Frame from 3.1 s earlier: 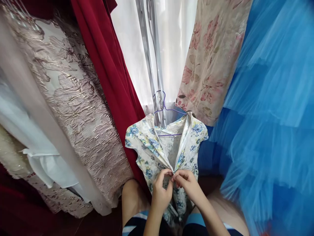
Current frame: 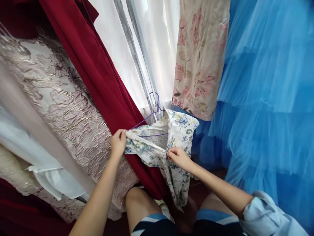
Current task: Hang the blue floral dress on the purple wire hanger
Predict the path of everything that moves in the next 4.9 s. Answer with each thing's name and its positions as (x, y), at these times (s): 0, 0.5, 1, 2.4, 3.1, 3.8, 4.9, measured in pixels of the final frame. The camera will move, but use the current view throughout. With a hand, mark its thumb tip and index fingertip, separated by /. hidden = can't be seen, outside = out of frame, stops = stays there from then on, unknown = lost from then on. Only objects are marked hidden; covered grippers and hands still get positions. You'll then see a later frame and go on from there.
blue floral dress: (172, 149) (181, 146) (185, 152) (169, 170) (162, 163) (160, 163) (177, 152)
left hand: (126, 132)/(128, 134) (157, 147)/(157, 152) (182, 142)/(184, 144) (130, 157)/(134, 157) (124, 137)/(130, 135) (133, 124)/(139, 122) (146, 123)/(148, 124)
right hand: (170, 155)/(171, 160) (178, 156)/(179, 160) (176, 162)/(171, 156) (174, 130)/(173, 132) (174, 136)/(175, 137) (170, 139)/(171, 141) (191, 117)/(189, 122)

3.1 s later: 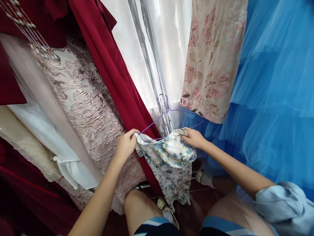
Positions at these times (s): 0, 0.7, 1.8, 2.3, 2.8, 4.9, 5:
blue floral dress: (169, 164) (168, 163) (185, 154) (177, 160) (174, 182) (162, 157) (162, 157)
purple wire hanger: (169, 123) (170, 123) (170, 116) (168, 114) (160, 132) (160, 120) (160, 120)
left hand: (135, 136)/(140, 134) (143, 123)/(148, 122) (155, 122)/(157, 124) (151, 117)/(153, 116) (165, 124)/(165, 131) unknown
right hand: (183, 137)/(183, 139) (178, 140)/(179, 143) (201, 119)/(199, 124) unknown

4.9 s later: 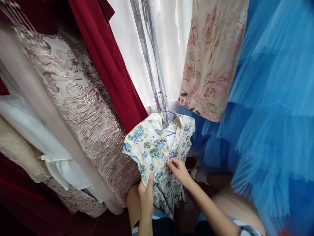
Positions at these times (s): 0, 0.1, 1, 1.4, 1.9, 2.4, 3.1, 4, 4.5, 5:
blue floral dress: (159, 154) (159, 155) (168, 154) (170, 155) (167, 158) (170, 158) (170, 151) (191, 183) (194, 180) (194, 174)
right hand: (168, 162)/(168, 168) (169, 161)/(169, 165) (172, 169)/(175, 176) (165, 124)/(166, 131) (165, 122)/(164, 125) (164, 124)/(166, 129) (166, 150)/(169, 152) (185, 139)/(178, 138) (184, 141)/(178, 140) (198, 124)/(191, 127)

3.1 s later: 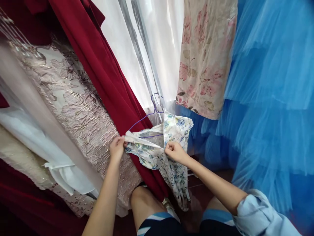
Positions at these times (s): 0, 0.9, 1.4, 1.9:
blue floral dress: (169, 151) (190, 182) (194, 179) (193, 173)
left hand: (123, 137)/(125, 139) (181, 173)/(183, 177) (191, 178)/(189, 161) (176, 192)/(179, 182)
right hand: (166, 150)/(168, 152) (182, 138)/(176, 137) (182, 140)/(176, 140) (195, 123)/(189, 126)

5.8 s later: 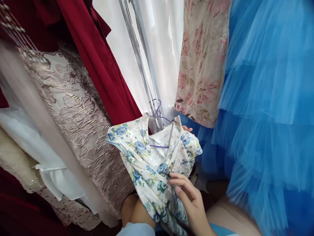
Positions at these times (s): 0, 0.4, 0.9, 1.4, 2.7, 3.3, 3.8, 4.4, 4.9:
blue floral dress: (157, 167) (163, 165) (163, 158) (164, 162) (162, 159) (163, 162) (163, 153) (181, 163) (188, 179)
right hand: (177, 186)/(170, 182) (175, 177)/(172, 177) (175, 169)/(178, 166) (171, 171)/(174, 177) (164, 120)/(166, 123) (161, 129)/(167, 133) (171, 154)/(175, 156) (162, 167)/(159, 158) (178, 165)/(174, 158)

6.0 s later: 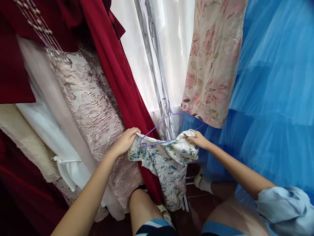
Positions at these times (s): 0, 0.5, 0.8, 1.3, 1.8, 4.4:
left hand: (137, 134)/(140, 137) (127, 142)/(132, 141) (133, 131)/(137, 133) (129, 126)/(133, 127) (153, 121)/(159, 120) unknown
right hand: (187, 138)/(187, 137) (183, 140)/(183, 140) (182, 142)/(183, 142) (181, 143)/(182, 144) (181, 147)/(182, 149) (195, 179)/(189, 183)

